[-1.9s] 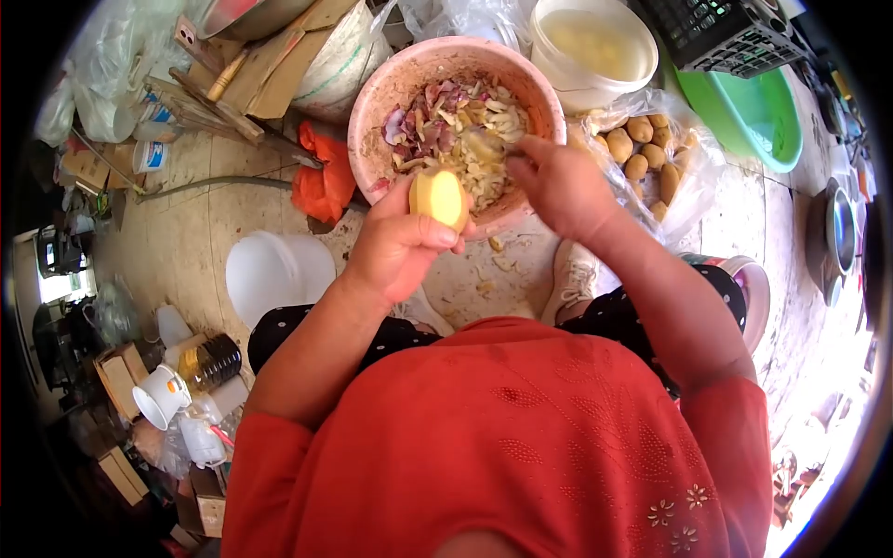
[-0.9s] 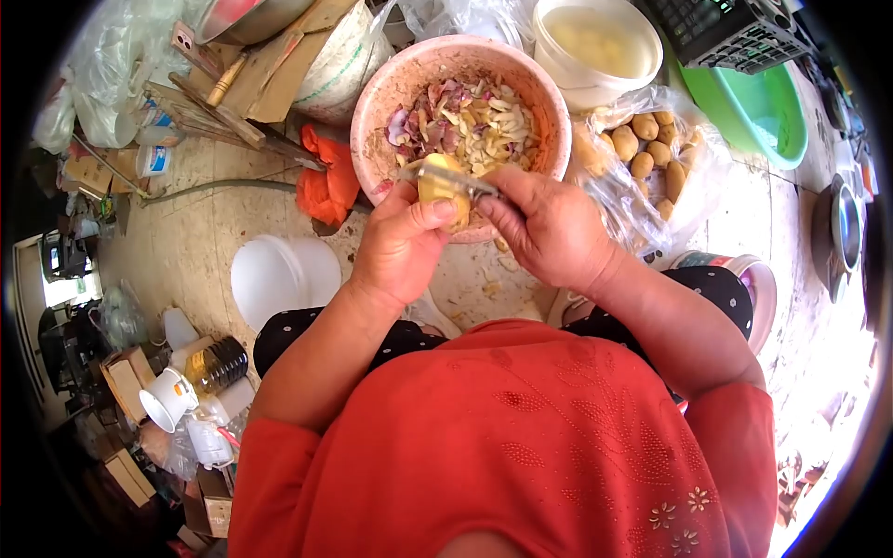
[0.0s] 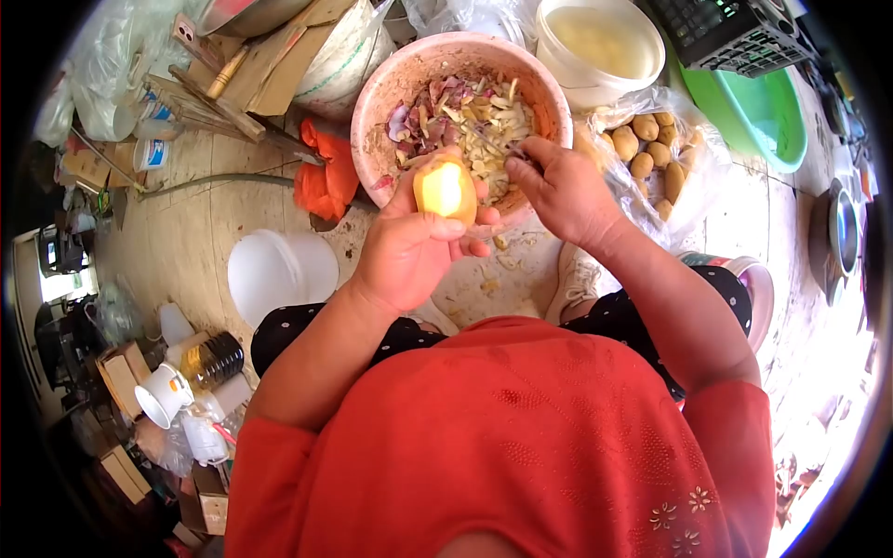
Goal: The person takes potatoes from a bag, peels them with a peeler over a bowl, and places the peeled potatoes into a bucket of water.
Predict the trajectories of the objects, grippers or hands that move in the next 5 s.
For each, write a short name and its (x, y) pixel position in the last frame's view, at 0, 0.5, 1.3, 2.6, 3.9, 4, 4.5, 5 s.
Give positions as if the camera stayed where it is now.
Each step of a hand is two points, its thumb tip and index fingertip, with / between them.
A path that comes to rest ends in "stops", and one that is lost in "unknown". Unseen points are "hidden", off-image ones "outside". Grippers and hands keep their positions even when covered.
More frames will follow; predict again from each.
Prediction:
yellow peeled potato: (445, 191) (444, 206) (437, 202) (432, 195) (433, 196) (437, 199) (447, 218) (430, 202)
metal vegetable peeler: (500, 148) (473, 171) (492, 156) (471, 176) (470, 174) (466, 187) (500, 168) (459, 198)
left hand: (450, 226)/(467, 163) (464, 230)/(452, 192) (449, 223)/(431, 180) (456, 220)/(434, 168) (448, 214)/(445, 171) (455, 221)/(448, 178) (470, 242)/(464, 204) (449, 229)/(439, 176)
right hand: (515, 166)/(524, 166) (501, 196)/(513, 192) (515, 180)/(526, 182) (494, 196)/(507, 194) (497, 196)/(505, 187) (491, 209)/(498, 197) (511, 179)/(524, 184) (484, 219)/(495, 210)

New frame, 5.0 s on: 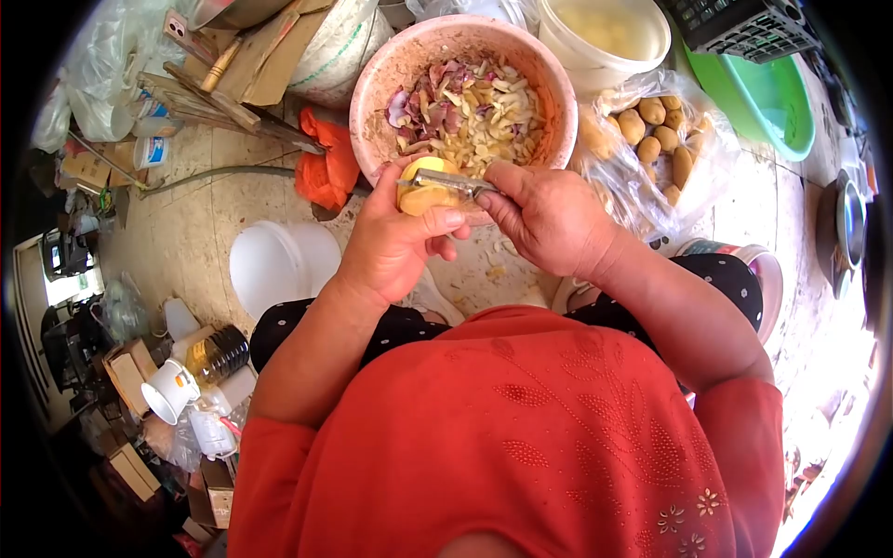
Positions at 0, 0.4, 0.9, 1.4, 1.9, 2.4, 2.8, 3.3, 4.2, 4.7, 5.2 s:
yellow peeled potato: (428, 187) (432, 181) (431, 187) (442, 193) (439, 190) (452, 170) (470, 191) (455, 186) (437, 188) (453, 207) (435, 185)
metal vegetable peeler: (459, 183) (470, 156) (500, 136) (514, 134) (502, 146) (484, 143) (496, 130) (503, 106) (463, 165) (510, 146) (478, 147)
left hand: (449, 215)/(438, 160) (446, 204)/(438, 146) (456, 219)/(443, 158) (458, 227)/(459, 165) (426, 208)/(458, 162) (445, 176)/(436, 146) (408, 145)/(406, 130) (456, 195)/(467, 151) (466, 210)/(447, 171) (480, 235)/(470, 179) (462, 206)/(442, 168)
right hand: (486, 204)/(497, 194) (492, 179)/(508, 175) (513, 159)/(528, 160) (517, 144)/(533, 152) (509, 160)/(524, 161) (472, 184)/(477, 176) (494, 184)/(489, 165) (512, 130)/(515, 143) (490, 179)/(510, 182) (522, 170)/(539, 176) (497, 173)/(516, 177)

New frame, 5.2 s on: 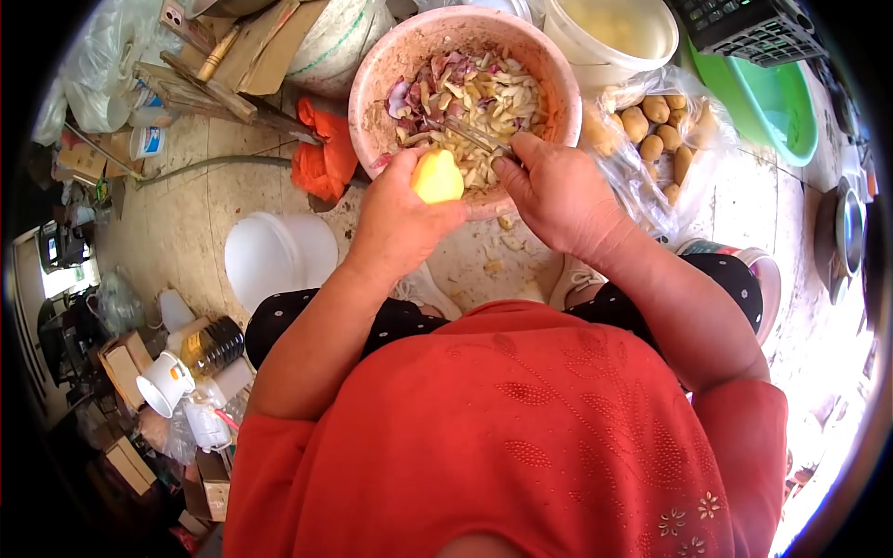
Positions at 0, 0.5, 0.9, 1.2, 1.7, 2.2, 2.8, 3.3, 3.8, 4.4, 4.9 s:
metal vegetable peeler: (481, 141) (489, 140) (481, 159) (476, 140) (490, 160) (489, 166) (495, 162) (483, 160) (467, 157) (472, 155) (458, 169)
left hand: (464, 201)/(444, 162) (465, 207)/(445, 164) (470, 224)/(454, 169) (464, 211)/(446, 152) (450, 228)/(437, 166) (447, 216)/(430, 155) (452, 228)/(443, 162) (444, 232)/(442, 167) (443, 193)/(435, 143) (463, 208)/(451, 166) (453, 214)/(439, 158)
right hand: (501, 169)/(520, 173) (510, 162)/(529, 163) (505, 180)/(525, 184) (502, 165)/(519, 171) (505, 180)/(523, 187) (510, 178)/(525, 185) (506, 179)/(521, 180) (494, 185)/(513, 183) (495, 183)/(517, 183) (501, 176)/(523, 176) (490, 189)/(513, 190)

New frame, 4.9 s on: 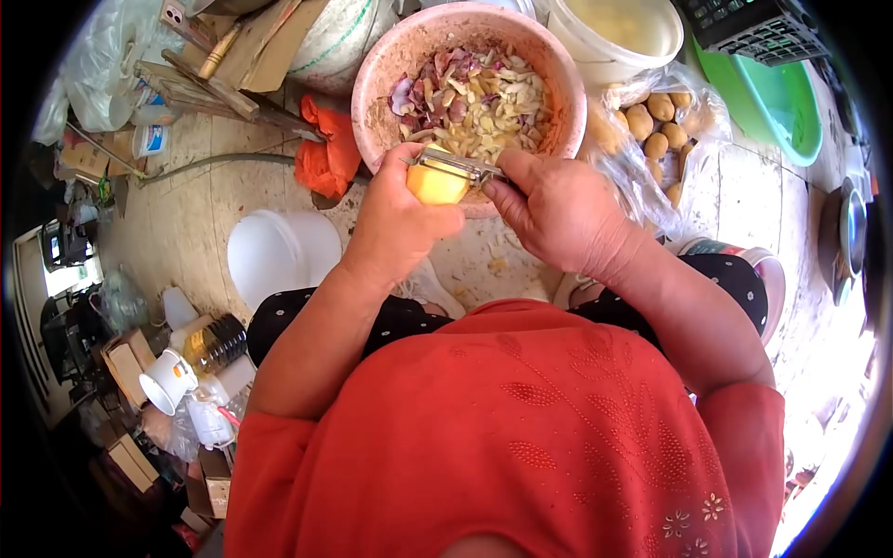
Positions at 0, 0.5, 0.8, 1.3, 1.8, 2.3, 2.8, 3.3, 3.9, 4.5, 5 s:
yellow peeled potato: (438, 176) (442, 172) (451, 179) (449, 179) (439, 176) (438, 174) (441, 179) (450, 192) (451, 192) (437, 182) (443, 187)
metal vegetable peeler: (462, 167) (492, 130) (465, 174) (465, 176) (480, 154) (490, 148) (494, 141) (508, 144) (509, 133) (489, 136) (495, 129)
left hand: (457, 213)/(443, 156) (472, 207)/(451, 136) (473, 205)/(461, 163) (464, 203)/(467, 161) (455, 204)/(453, 148) (464, 206)/(448, 152) (466, 203)/(452, 154) (474, 218)/(465, 166) (473, 220)/(465, 167) (449, 209)/(452, 152) (435, 212)/(461, 158)
right hand: (495, 187)/(518, 189) (513, 159)/(532, 164) (500, 193)/(520, 188) (488, 201)/(516, 192) (503, 178)/(521, 182) (509, 171)/(527, 177) (517, 165)/(533, 172) (526, 165)/(540, 169) (526, 158)/(541, 167) (510, 160)/(529, 161) (516, 152)/(532, 162)

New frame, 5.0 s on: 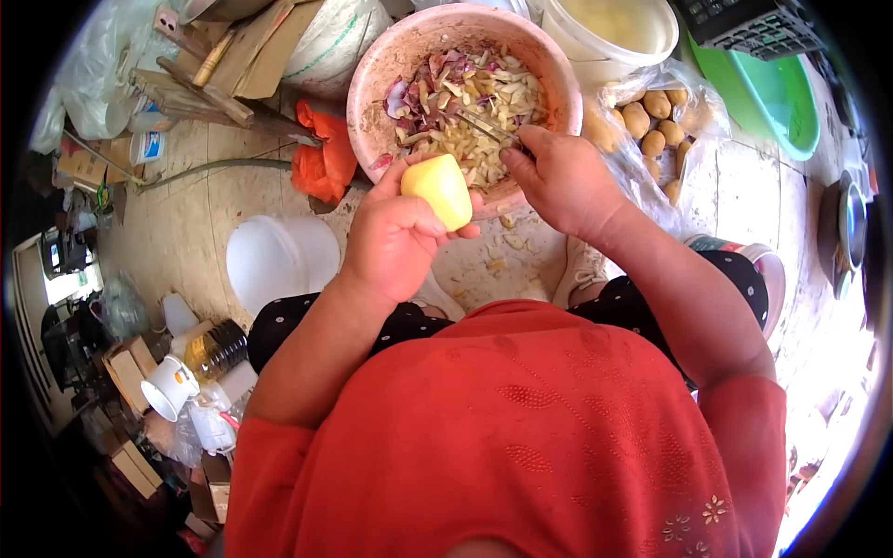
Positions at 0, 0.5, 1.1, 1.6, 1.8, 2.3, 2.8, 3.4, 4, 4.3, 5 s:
yellow peeled potato: (438, 191) (448, 205) (445, 209) (429, 183) (444, 199) (474, 189) (605, 44) hidden hidden hidden hidden
metal vegetable peeler: (490, 131) (487, 164) (490, 159) (462, 165) (499, 162) (486, 130) (599, 13) (651, 131) (703, 162) (685, 148) (711, 159)
left hand: (430, 217)/(455, 161) (463, 236)/(464, 178) (446, 255)/(464, 182) (455, 210)/(442, 156) (463, 232)/(456, 174) (490, 215)/(466, 163) (509, 260)/(525, 187) unknown
right hand: (511, 154)/(528, 163) (496, 182)/(517, 185) (508, 176)/(527, 181) (491, 190)/(510, 185) (512, 175)/(528, 178) (475, 185)/(486, 172) (596, 50)/(616, 29) (648, 142)/(647, 139) (700, 174)/(701, 180) (688, 164)/(688, 161) (711, 167)/(716, 168)

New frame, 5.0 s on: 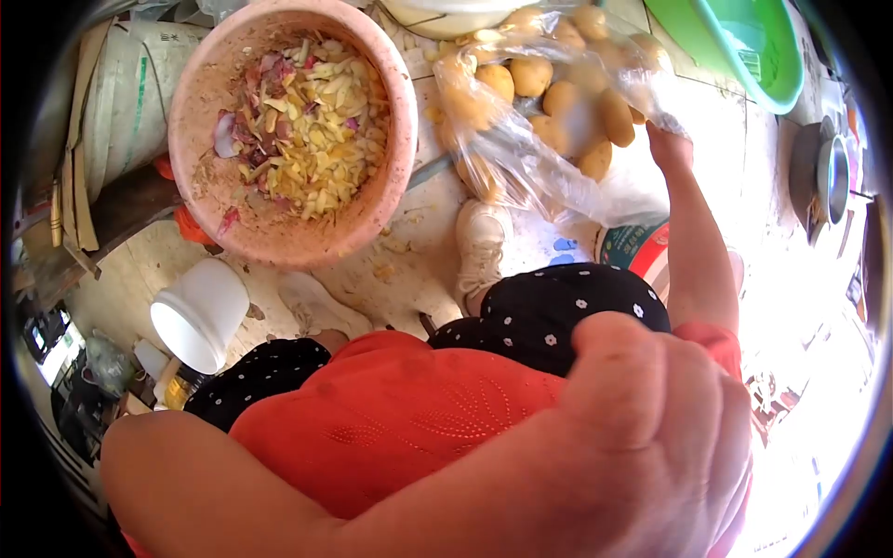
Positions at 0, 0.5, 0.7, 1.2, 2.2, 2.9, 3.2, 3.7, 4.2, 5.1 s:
metal vegetable peeler: (650, 109) (629, 72) (618, 78) (615, 83) (614, 85) (565, 81) (521, 111) (166, 247) (176, 291) (205, 343)
brown unpeeled potato: hidden hidden hidden hidden (588, 92) (543, 102) (510, 164) (227, 302) (161, 333) (204, 327)
left hand: (460, 413)/(476, 400) (351, 357)/(347, 354) (350, 357)/(345, 355) (682, 512)/(702, 455) (268, 335)/(264, 310) (287, 348)/(284, 324) (220, 364)/(206, 337) (187, 344)/(159, 282) (182, 383)/(164, 296) (233, 368)/(203, 296)
right hand: (649, 121)/(657, 119) (638, 77)/(639, 79) (635, 97)/(638, 91) (611, 103)/(618, 92) (583, 93)/(593, 94) (541, 114)/(556, 102) (520, 192)/(519, 149) (225, 361)/(248, 254) (217, 350)/(220, 303) (223, 365)/(226, 329)

